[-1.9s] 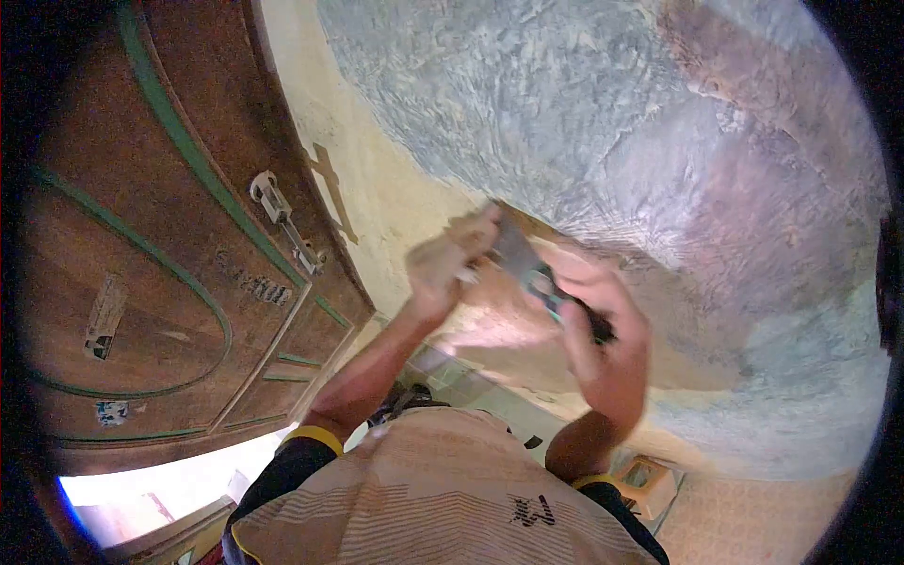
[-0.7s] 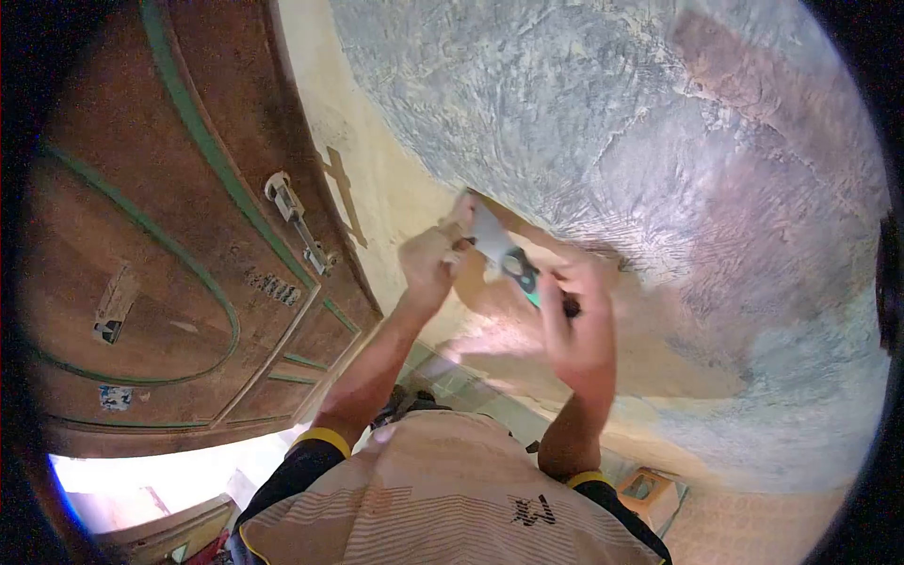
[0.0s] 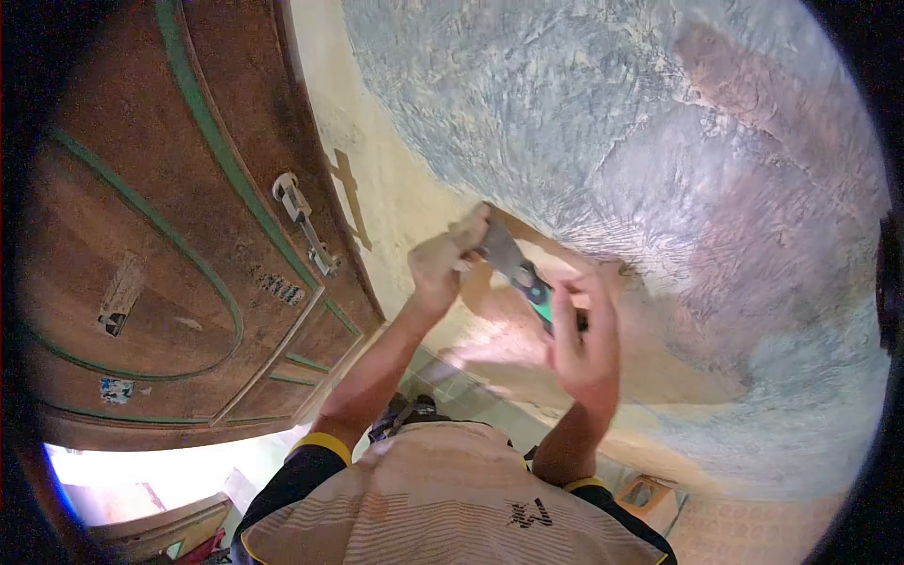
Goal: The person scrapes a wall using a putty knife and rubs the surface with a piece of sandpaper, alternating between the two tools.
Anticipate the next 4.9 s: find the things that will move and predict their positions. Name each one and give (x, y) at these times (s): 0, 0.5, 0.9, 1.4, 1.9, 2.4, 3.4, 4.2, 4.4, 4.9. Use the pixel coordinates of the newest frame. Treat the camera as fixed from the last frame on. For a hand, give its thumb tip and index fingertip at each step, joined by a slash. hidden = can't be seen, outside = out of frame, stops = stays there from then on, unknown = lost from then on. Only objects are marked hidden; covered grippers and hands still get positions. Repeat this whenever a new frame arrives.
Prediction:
putty knife with green and black handle: (527, 278) (523, 276) (498, 265) (544, 297) (516, 273) (552, 301) (511, 271) (520, 275) (550, 304) (537, 292)
small folded piece of sandpaper: (462, 264) (459, 261) (442, 245) (483, 276) (461, 251) (489, 280) (435, 240) (441, 235) (471, 267) (458, 252)
left hand: (464, 240)/(472, 219) (461, 238)/(467, 215) (459, 238)/(467, 211) (488, 257)/(500, 234) (481, 244)/(488, 221) (487, 258)/(503, 240) (472, 249)/(473, 211) (480, 248)/(475, 215) (493, 276)/(493, 247) (490, 256)/(492, 232)
right hand: (548, 290)/(549, 289) (549, 286)/(541, 288) (543, 286)/(536, 286) (572, 308)/(565, 318) (557, 310)/(560, 307) (574, 317)/(572, 318) (550, 287)/(549, 292) (553, 294)/(549, 294) (584, 312)/(573, 316) (571, 314)/(565, 315)

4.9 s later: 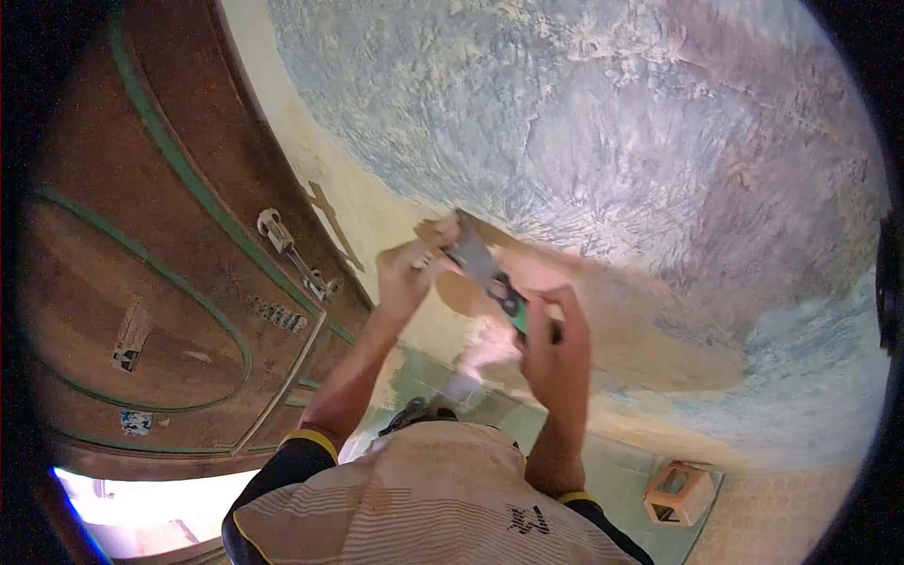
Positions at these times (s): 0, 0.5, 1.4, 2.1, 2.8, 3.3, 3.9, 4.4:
putty knife with green and black handle: (499, 287) (470, 276) (474, 271) (475, 272) (475, 272) (493, 273) (494, 282) (461, 265)
small folded piece of sandpaper: (421, 260) (397, 247) (407, 255) (412, 253) (411, 254) (423, 260) (428, 272) (400, 252)
left hand: (453, 259)/(450, 235) (434, 245)/(430, 224) (427, 249)/(426, 219) (434, 248)/(431, 220) (432, 254)/(426, 226) (433, 256)/(426, 225) (433, 260)/(434, 231) (418, 250)/(422, 227)
right hand: (530, 304)/(528, 305) (504, 296)/(503, 295) (509, 292)/(509, 293) (515, 291)/(517, 291) (520, 285)/(521, 295) (523, 279)/(521, 286) (521, 286)/(521, 291) (499, 281)/(503, 280)

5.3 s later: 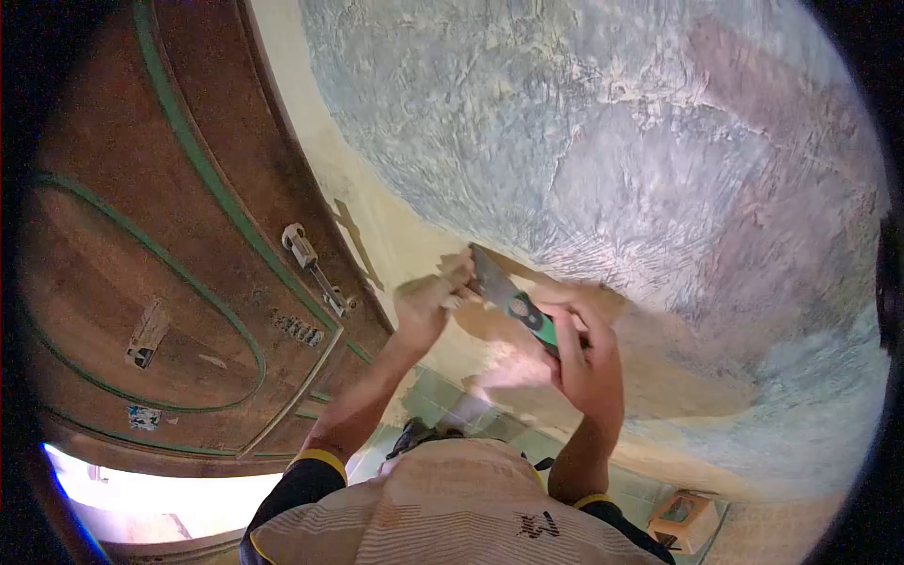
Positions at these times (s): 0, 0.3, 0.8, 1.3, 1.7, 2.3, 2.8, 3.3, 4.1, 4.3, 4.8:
putty knife with green and black handle: (521, 307) (501, 296) (470, 282) (488, 281) (470, 272) (481, 278) (487, 286) (510, 283) (543, 316) (481, 284) (541, 324)
small folded piece of sandpaper: (453, 301) (433, 289) (412, 273) (423, 275) (403, 267) (415, 274) (422, 277) (438, 281) (473, 305) (418, 276) (470, 304)
left hand: (453, 289)/(460, 268) (444, 279)/(449, 267) (432, 271)/(430, 251) (425, 265)/(426, 253) (440, 267)/(428, 240) (442, 269)/(435, 246) (450, 274)/(446, 250) (451, 271)/(451, 253) (477, 289)/(477, 262) (452, 266)/(453, 248) (476, 281)/(486, 262)
right hand: (546, 329)/(539, 304) (531, 318)/(530, 318) (516, 299)/(517, 297) (524, 293)/(524, 294) (531, 288)/(530, 290) (529, 294)/(529, 294) (547, 309)/(542, 302) (541, 294)/(540, 292) (584, 326)/(573, 331) (546, 313)/(547, 316) (591, 346)/(572, 358)

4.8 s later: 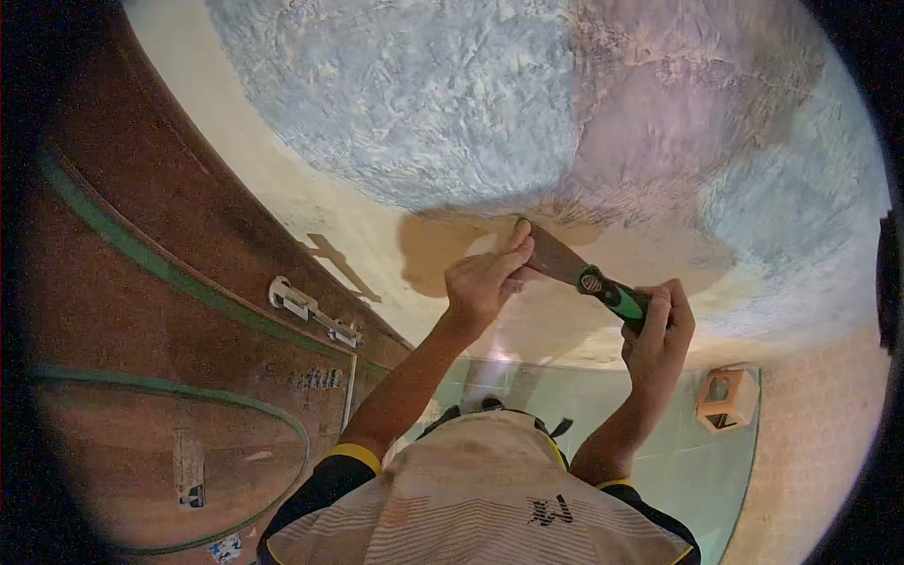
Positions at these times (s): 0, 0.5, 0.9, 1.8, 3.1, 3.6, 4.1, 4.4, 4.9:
putty knife with green and black handle: (589, 281) (534, 277) (571, 288) (583, 284) (595, 272) (519, 265) (586, 289) (573, 291) (567, 288)
small folded piece of sandpaper: (508, 287) (460, 276) (493, 285) (502, 286) hidden (451, 280) (507, 288) (494, 286) (489, 287)
left hand: (504, 263)/(509, 241) (486, 263)/(484, 238) (492, 262)/(499, 247) (505, 265)/(506, 244) (510, 261)/(512, 242) (476, 253)/(475, 235) (517, 275)/(521, 255) (513, 275)/(516, 253) (506, 276)/(511, 253)
right hand: (645, 284)/(629, 301) (610, 292)/(594, 307) (628, 301)/(612, 314) (636, 293)/(622, 307) (648, 272)/(637, 285) (592, 267)/(584, 283) (641, 284)/(624, 306) (623, 291)/(617, 308) (615, 286)/(612, 300)

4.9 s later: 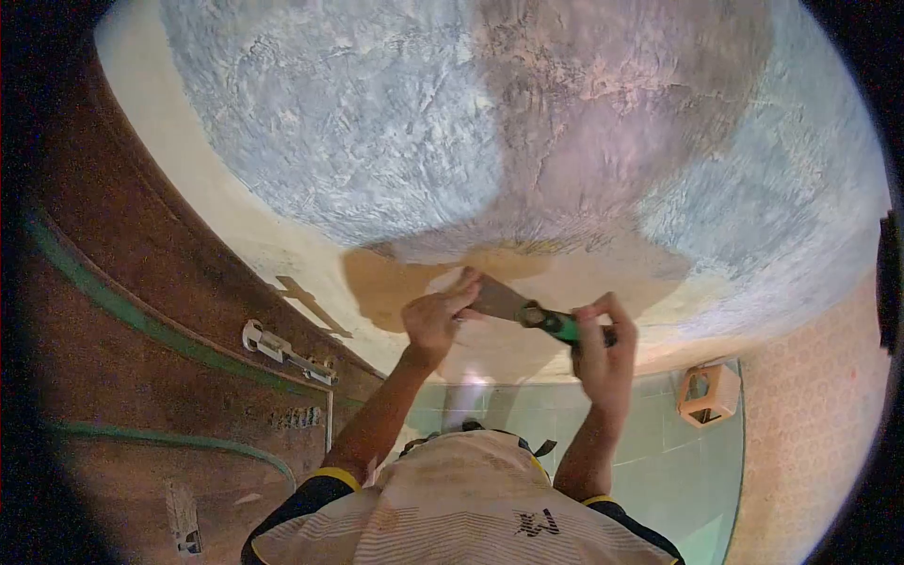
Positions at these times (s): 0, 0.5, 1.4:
putty knife with green and black handle: (534, 315) (553, 317) (503, 309)
small folded piece of sandpaper: (458, 319) (473, 321) (437, 317)
left hand: (473, 306)/(477, 285) (479, 302)/(487, 288) (459, 294)/(453, 276)
right hand: (581, 310)/(579, 323) (597, 312)/(598, 327) (553, 316)/(553, 322)

